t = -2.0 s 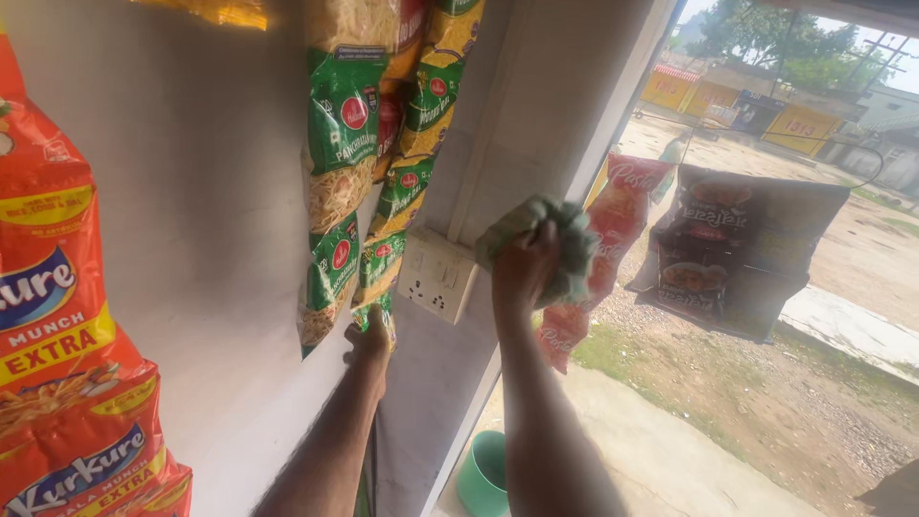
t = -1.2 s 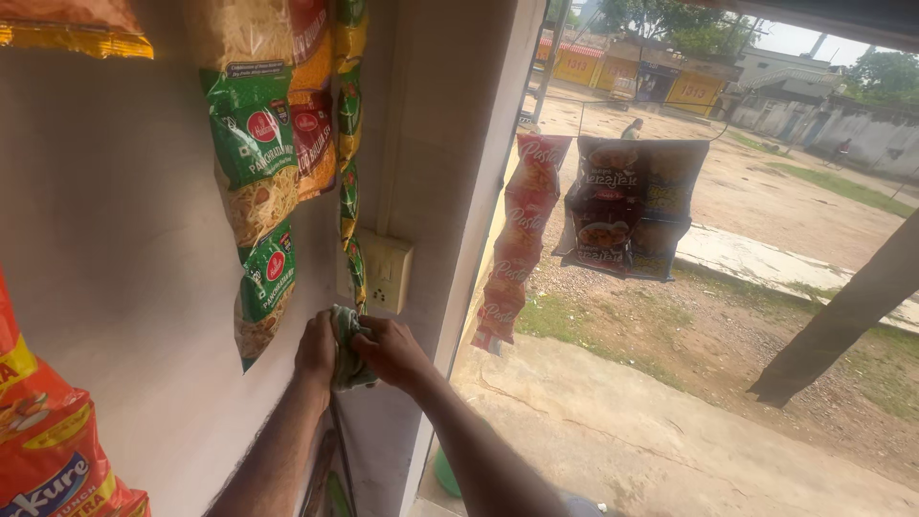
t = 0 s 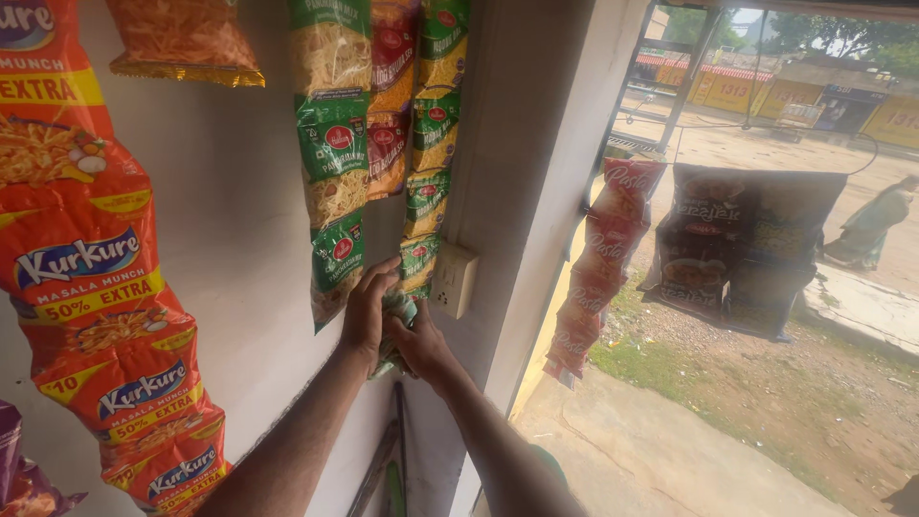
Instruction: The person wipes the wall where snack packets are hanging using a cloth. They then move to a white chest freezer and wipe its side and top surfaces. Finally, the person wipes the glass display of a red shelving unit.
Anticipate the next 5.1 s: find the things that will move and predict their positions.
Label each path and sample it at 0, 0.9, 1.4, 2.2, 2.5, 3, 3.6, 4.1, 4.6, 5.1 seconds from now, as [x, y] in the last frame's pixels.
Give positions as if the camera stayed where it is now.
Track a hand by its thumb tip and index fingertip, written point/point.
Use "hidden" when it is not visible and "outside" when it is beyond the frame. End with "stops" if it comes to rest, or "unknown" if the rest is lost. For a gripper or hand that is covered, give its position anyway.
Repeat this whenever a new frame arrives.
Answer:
green and white striped cloth: [393, 325] [396, 351] [347, 389] [393, 418] [371, 441] [326, 502] outside outside outside outside
left hand: [389, 277]/[398, 260] [378, 330]/[391, 318] [334, 369]/[341, 355] [380, 409]/[389, 390] [361, 431]/[366, 413] [302, 498]/[311, 479] outside outside outside outside
right hand: [389, 315]/[399, 303] [389, 335]/[404, 326] [352, 397]/[349, 359] [383, 433]/[401, 393] [370, 451]/[380, 418] [326, 507]/[341, 474] outside outside outside outside

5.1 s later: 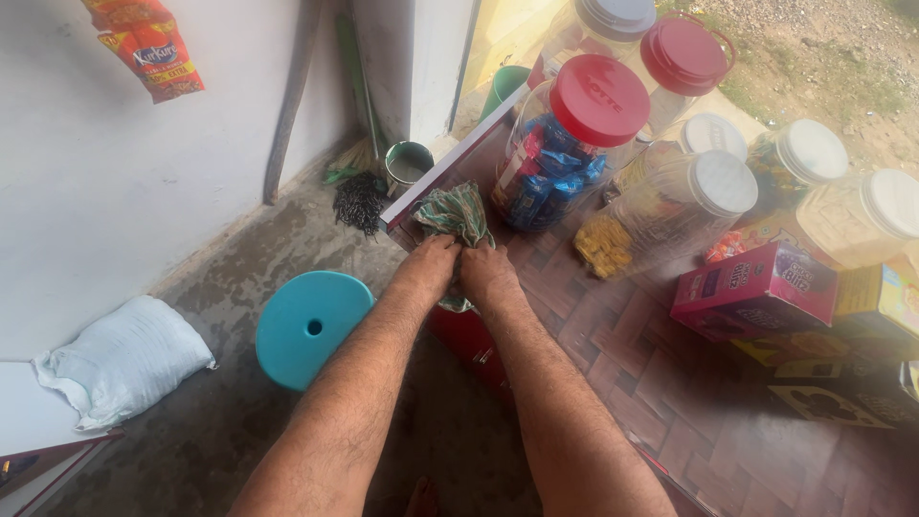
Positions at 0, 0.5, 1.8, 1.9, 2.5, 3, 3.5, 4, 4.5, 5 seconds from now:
green and white striped cloth: [454, 230] [456, 216] [461, 175] [464, 171] [458, 164] [455, 159] stops
left hand: [447, 279]/[455, 248] [443, 262]/[457, 227] [457, 208]/[461, 180] [460, 209]/[464, 171] [456, 203]/[455, 170] stops
right hand: [455, 292]/[467, 263] [465, 257]/[469, 243] [460, 212]/[469, 204] [454, 208]/[464, 198] [460, 187]/[460, 183] stops

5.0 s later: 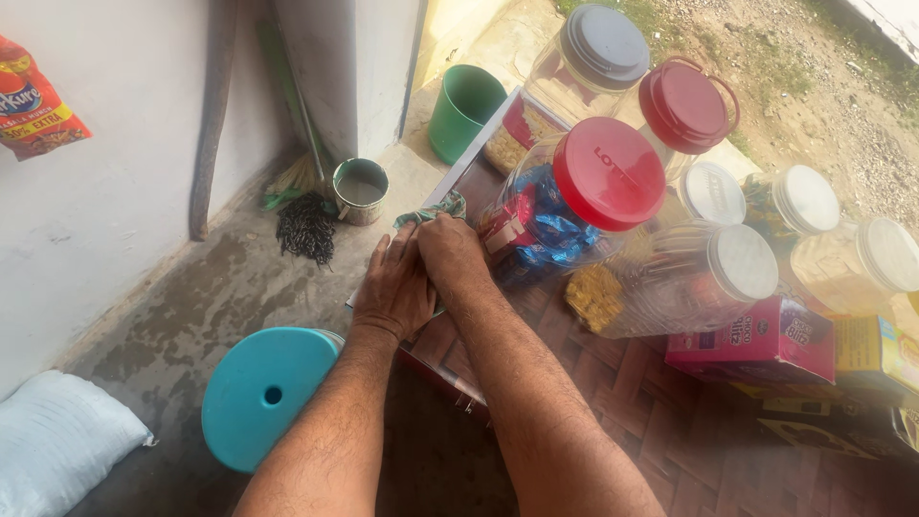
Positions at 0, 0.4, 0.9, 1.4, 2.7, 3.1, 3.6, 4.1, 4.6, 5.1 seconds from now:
green and white striped cloth: [431, 217] [425, 215] [424, 214] [421, 212] [415, 215] [417, 219] [421, 216] [426, 219] [389, 291] [329, 289]
left hand: [438, 273]/[430, 234] [436, 268]/[426, 231] [439, 267]/[429, 222] [436, 267]/[426, 223] [438, 262]/[427, 221] [439, 264]/[428, 225] [439, 266]/[426, 225] [431, 263]/[424, 225] [342, 224]/[349, 232] [243, 245]/[225, 216]
right hand: [438, 244]/[435, 246] [435, 239]/[436, 240] [438, 235]/[438, 236] [438, 234]/[438, 234] [440, 223]/[441, 220] [439, 225]/[438, 227] [436, 231]/[435, 228] [441, 243]/[438, 239] [431, 253]/[435, 254] [390, 319]/[384, 309]

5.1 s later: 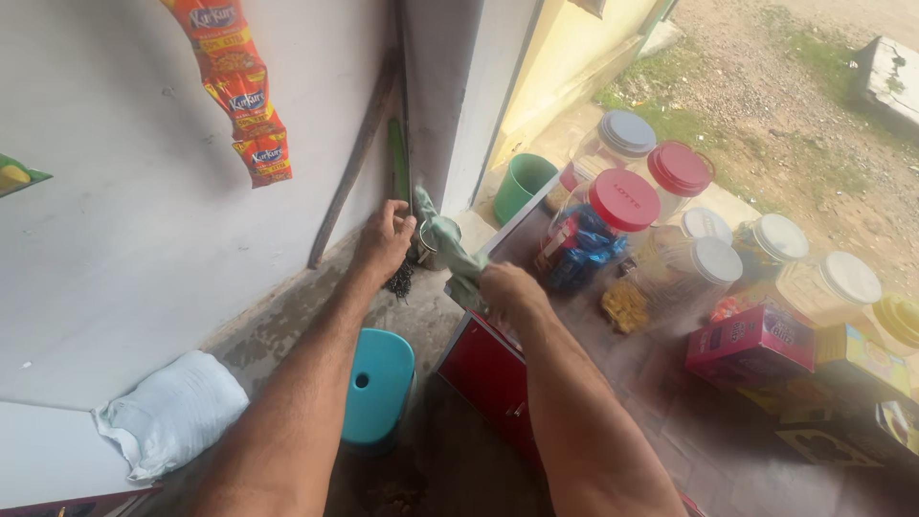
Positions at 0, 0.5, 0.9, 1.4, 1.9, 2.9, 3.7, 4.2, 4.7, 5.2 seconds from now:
green and white striped cloth: [454, 256] [381, 355] outside outside hidden hidden hidden hidden hidden hidden
left hand: [415, 224]/[404, 211] [349, 296]/[371, 286] outside outside unknown
right hand: [488, 275]/[483, 273] [345, 287]/[333, 285] outside outside unknown

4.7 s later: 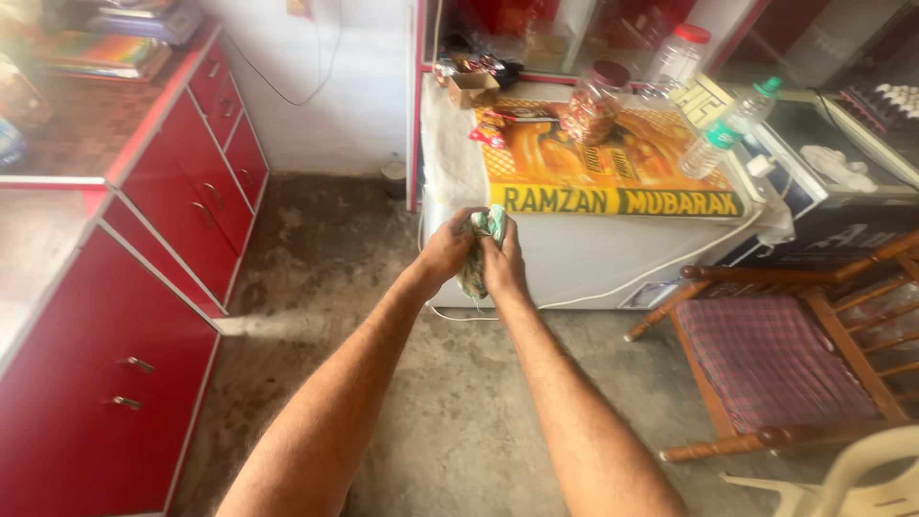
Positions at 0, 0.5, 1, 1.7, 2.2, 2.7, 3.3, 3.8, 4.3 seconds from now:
green and white striped cloth: [481, 247] [353, 201] [352, 174] [387, 126] [423, 157] [430, 174] [432, 145] [435, 133] [426, 127]
left hand: [473, 234]/[485, 215] [337, 186]/[359, 175] [348, 180]/[353, 167] [382, 154]/[389, 134] [390, 165]/[402, 152] [412, 184]/[421, 176] [414, 157]/[426, 145] [426, 127]/[434, 117] [430, 108]/[438, 97]
right hand: [484, 234]/[491, 214] [364, 185]/[374, 176] [349, 162]/[362, 147] [374, 133]/[377, 110] [412, 172]/[417, 158] [422, 192]/[427, 177] [425, 156]/[429, 145] [423, 148]/[428, 134] [426, 145]/[424, 125]

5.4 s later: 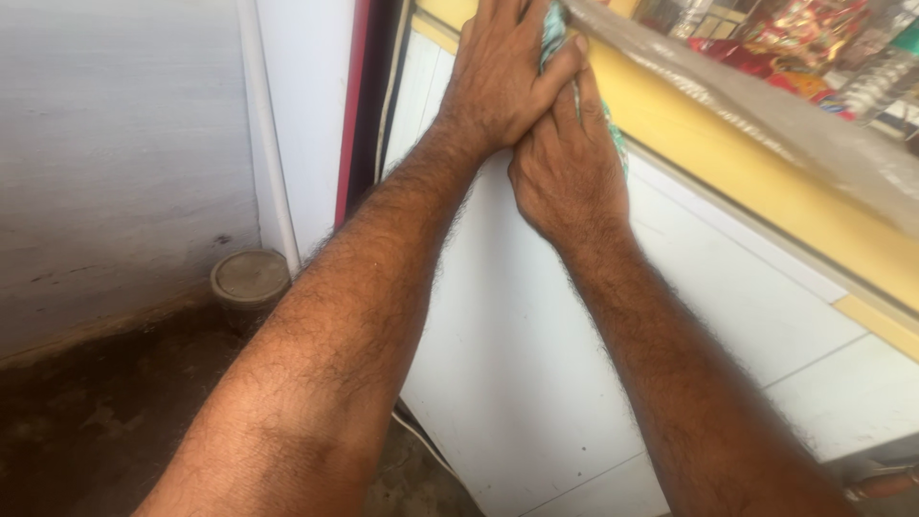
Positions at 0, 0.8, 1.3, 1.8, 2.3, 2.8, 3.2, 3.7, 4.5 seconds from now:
green and white striped cloth: [572, 79] [549, 196] [561, 193] [525, 195] [470, 246] [460, 275] [428, 163] [385, 309] [426, 249]
left hand: [574, 51]/outside [575, 67]/[554, 22] unknown
right hand: [517, 138]/[531, 85] [484, 212]/[475, 170] [452, 202]/[464, 137] [474, 210]/[482, 189] [457, 298]/[458, 263] [457, 333]/[462, 302] [441, 174]/[432, 146] [374, 349]/[372, 329] [432, 281]/[420, 268]

